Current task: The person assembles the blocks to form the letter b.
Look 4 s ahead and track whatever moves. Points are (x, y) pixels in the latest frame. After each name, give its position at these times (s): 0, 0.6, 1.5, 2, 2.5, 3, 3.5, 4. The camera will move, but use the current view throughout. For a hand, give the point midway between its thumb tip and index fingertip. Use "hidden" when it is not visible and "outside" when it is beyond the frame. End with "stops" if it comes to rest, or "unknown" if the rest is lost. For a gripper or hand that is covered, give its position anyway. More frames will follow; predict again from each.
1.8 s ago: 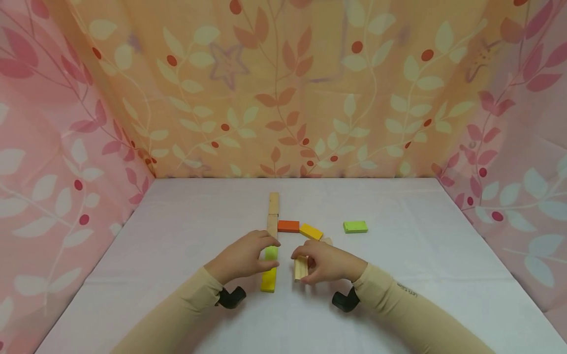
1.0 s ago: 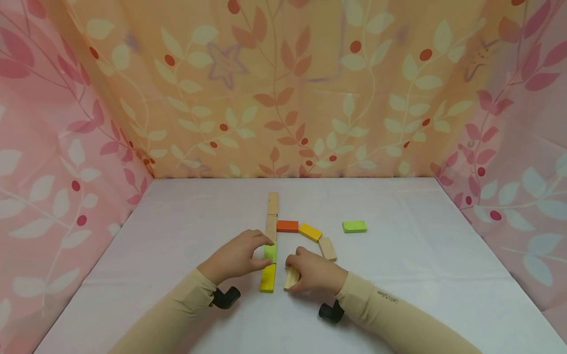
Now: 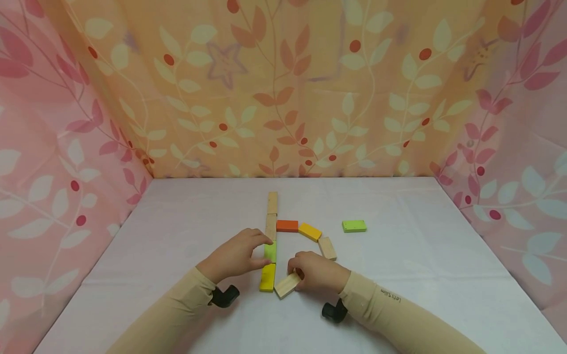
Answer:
right hand: (293, 284) (292, 287) (296, 280) (322, 245) (347, 228) (355, 223) (355, 228) (356, 229)

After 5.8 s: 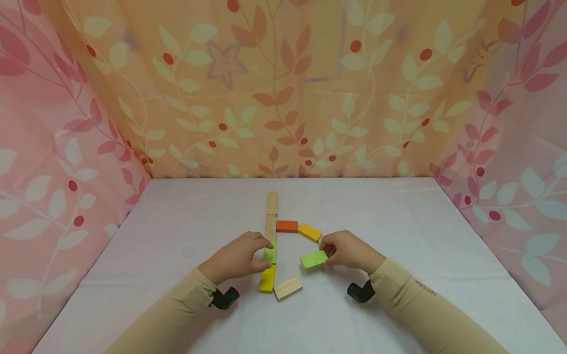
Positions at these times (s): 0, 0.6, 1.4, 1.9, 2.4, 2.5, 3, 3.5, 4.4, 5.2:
light green block: (314, 260) (313, 271) (313, 275) (313, 275) (313, 275) (313, 275) (313, 275) (312, 277) stops
left hand: (270, 261) (271, 261) (273, 262) (277, 272) (288, 292) (288, 292) (286, 291) (285, 289) (280, 279) (278, 276)
right hand: (322, 262) (321, 272) (322, 275) (324, 274) (324, 274) (324, 275) (322, 274) (321, 275) (325, 264) (327, 255)

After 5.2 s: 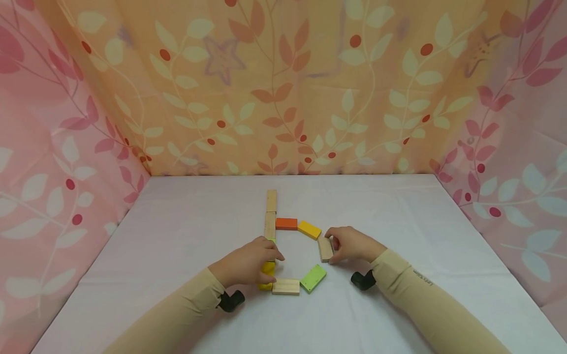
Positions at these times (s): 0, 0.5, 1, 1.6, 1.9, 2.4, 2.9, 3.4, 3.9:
left hand: (278, 274) (279, 274) (279, 274) (278, 273) (278, 273) (277, 274) (276, 273) (275, 272) (265, 260)
right hand: (327, 253) (324, 257) (320, 235) (313, 235) (315, 237) (313, 234) (293, 221) (294, 225) (305, 216)

